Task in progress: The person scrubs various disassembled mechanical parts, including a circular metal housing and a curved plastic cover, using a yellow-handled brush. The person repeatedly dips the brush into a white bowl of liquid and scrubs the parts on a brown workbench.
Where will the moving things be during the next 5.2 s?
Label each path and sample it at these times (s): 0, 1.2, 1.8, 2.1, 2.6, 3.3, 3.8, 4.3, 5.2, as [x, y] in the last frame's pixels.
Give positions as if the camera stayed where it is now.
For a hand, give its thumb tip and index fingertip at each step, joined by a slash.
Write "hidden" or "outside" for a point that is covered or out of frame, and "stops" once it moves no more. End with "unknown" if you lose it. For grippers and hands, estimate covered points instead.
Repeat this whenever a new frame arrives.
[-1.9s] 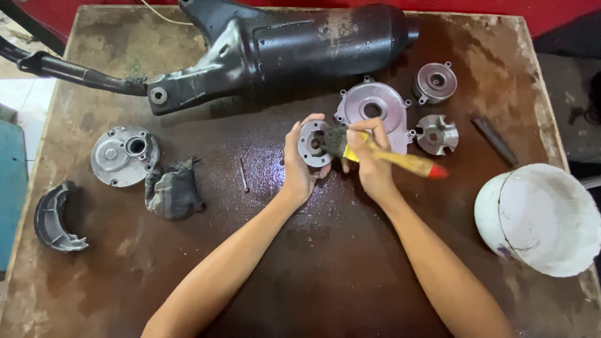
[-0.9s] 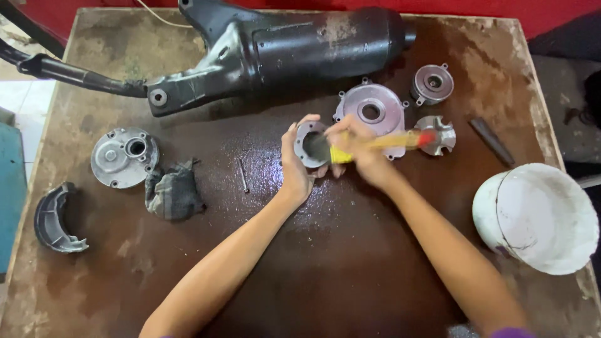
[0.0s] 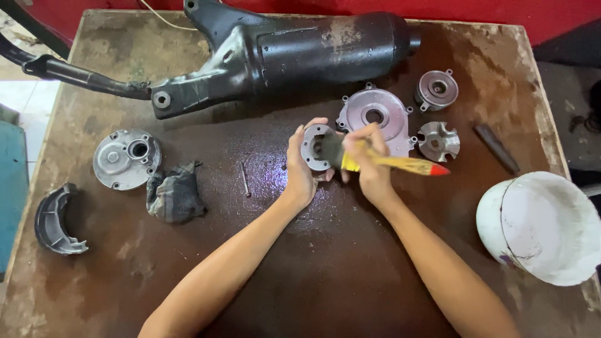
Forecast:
yellow-handled brush with red tip: [381, 161] [382, 153] [382, 162] [380, 165] [382, 156] [372, 165] stops
right hand: [348, 142]/[350, 142] [342, 144]/[343, 143] [347, 144]/[349, 141] [346, 144]/[349, 140] [344, 143]/[345, 141] [334, 156]/[336, 153] [339, 153]/[341, 148] [340, 152]/[343, 146] [336, 153]/[338, 149]

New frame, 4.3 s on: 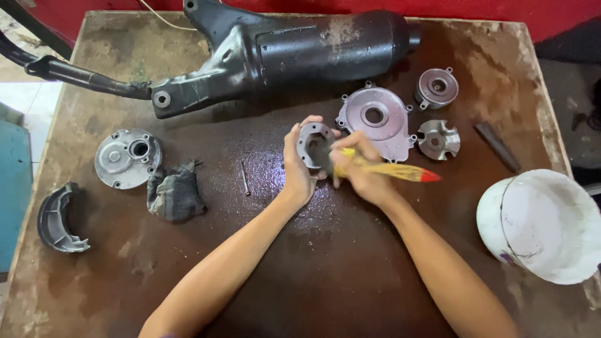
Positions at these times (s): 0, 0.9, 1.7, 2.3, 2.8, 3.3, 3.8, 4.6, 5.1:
yellow-handled brush with red tip: [374, 167] [372, 164] [371, 165] [380, 154] [378, 155] [374, 160] [372, 164] [373, 161] [369, 166]

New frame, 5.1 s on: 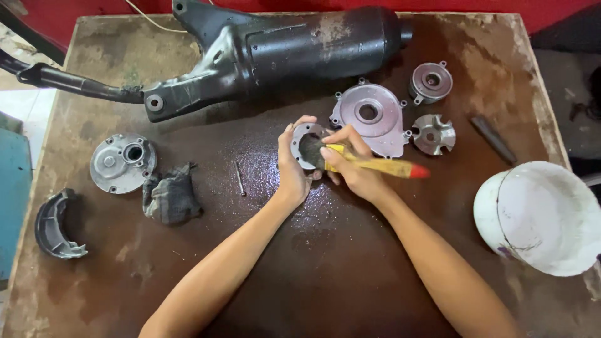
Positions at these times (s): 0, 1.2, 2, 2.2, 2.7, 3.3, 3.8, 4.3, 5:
yellow-handled brush with red tip: [362, 162] [369, 152] [367, 156] [361, 157] [166, 229] [186, 209] [278, 179] outside [425, 153]
small metal ring housing with bolt holes: [311, 146] [315, 142] [308, 146] [286, 156] [110, 266] [121, 269] stops
round silver cover with off-center hole: [123, 163] [123, 163] [123, 163] [123, 163] [123, 163] [123, 163] [137, 143] [407, 174] [338, 147]
left hand: [287, 126]/[314, 120] [293, 123]/[320, 118] [288, 120]/[309, 116] [275, 136]/[291, 133] [104, 248]/[115, 241] [117, 227]/[104, 224] [159, 138]/[131, 130] [382, 139]/[402, 142] [309, 124]/[336, 122]
right hand: [330, 145]/[334, 139] [331, 138]/[331, 136] [328, 146]/[329, 144] [317, 149]/[317, 147] [119, 252]/[134, 244] [133, 225]/[147, 225] [228, 177]/[237, 178] [561, 182]/[569, 188] [378, 140]/[379, 141]

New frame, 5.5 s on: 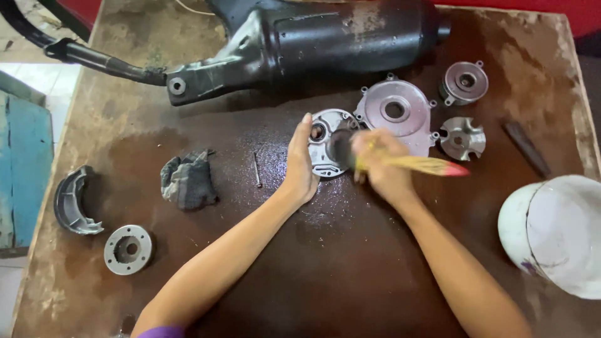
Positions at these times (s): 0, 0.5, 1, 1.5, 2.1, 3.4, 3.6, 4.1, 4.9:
yellow-handled brush with red tip: [396, 161] [395, 158] [393, 166] [383, 178] [393, 165] [384, 166] [375, 181] [371, 180] [370, 178]
left hand: [307, 116]/[326, 119] [306, 117]/[329, 119] [306, 119]/[332, 120] [304, 119]/[329, 121] [305, 118]/[331, 121] [302, 119]/[325, 120] [303, 120]/[327, 123] [304, 118]/[326, 121] [308, 122]/[316, 128]
right hand: [359, 140]/[359, 141] [357, 144]/[359, 141] [354, 149]/[356, 145] [349, 155]/[351, 151] [352, 152]/[350, 147] [343, 154]/[338, 142] [341, 156]/[336, 143] [338, 157]/[335, 139] [333, 158]/[330, 143]

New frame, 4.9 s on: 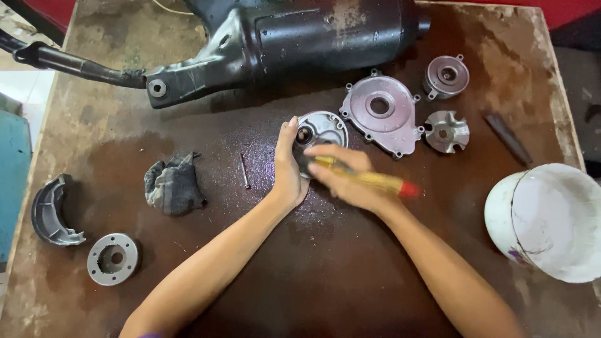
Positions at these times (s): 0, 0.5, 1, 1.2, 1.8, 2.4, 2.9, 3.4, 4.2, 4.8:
yellow-handled brush with red tip: [355, 176] [366, 172] [367, 169] [368, 171] [372, 163] [386, 154] [383, 154] [381, 155] [380, 158] [387, 156]
left hand: [291, 122]/[300, 127] [287, 121]/[304, 122] [283, 120]/[303, 118] stops
right hand: [318, 157]/[314, 142] [331, 149]/[328, 138] [335, 145]/[333, 140] [337, 146]/[338, 144] [335, 146]/[340, 143] [338, 144]/[343, 142] [338, 145]/[342, 142] [337, 144]/[340, 142] [338, 145]/[341, 142] [340, 148]/[344, 146]

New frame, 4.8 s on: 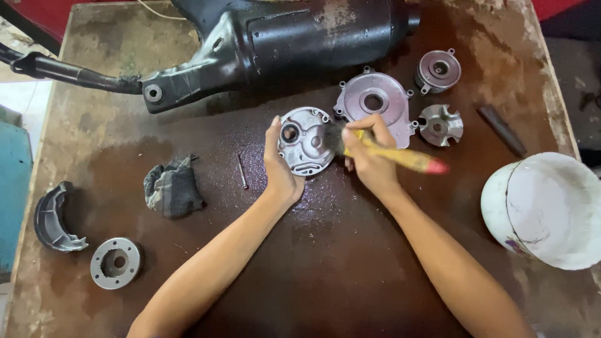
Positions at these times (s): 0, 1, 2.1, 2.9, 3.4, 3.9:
yellow-handled brush with red tip: [381, 152] [376, 151] [374, 158] [365, 168] [370, 162] [374, 156]

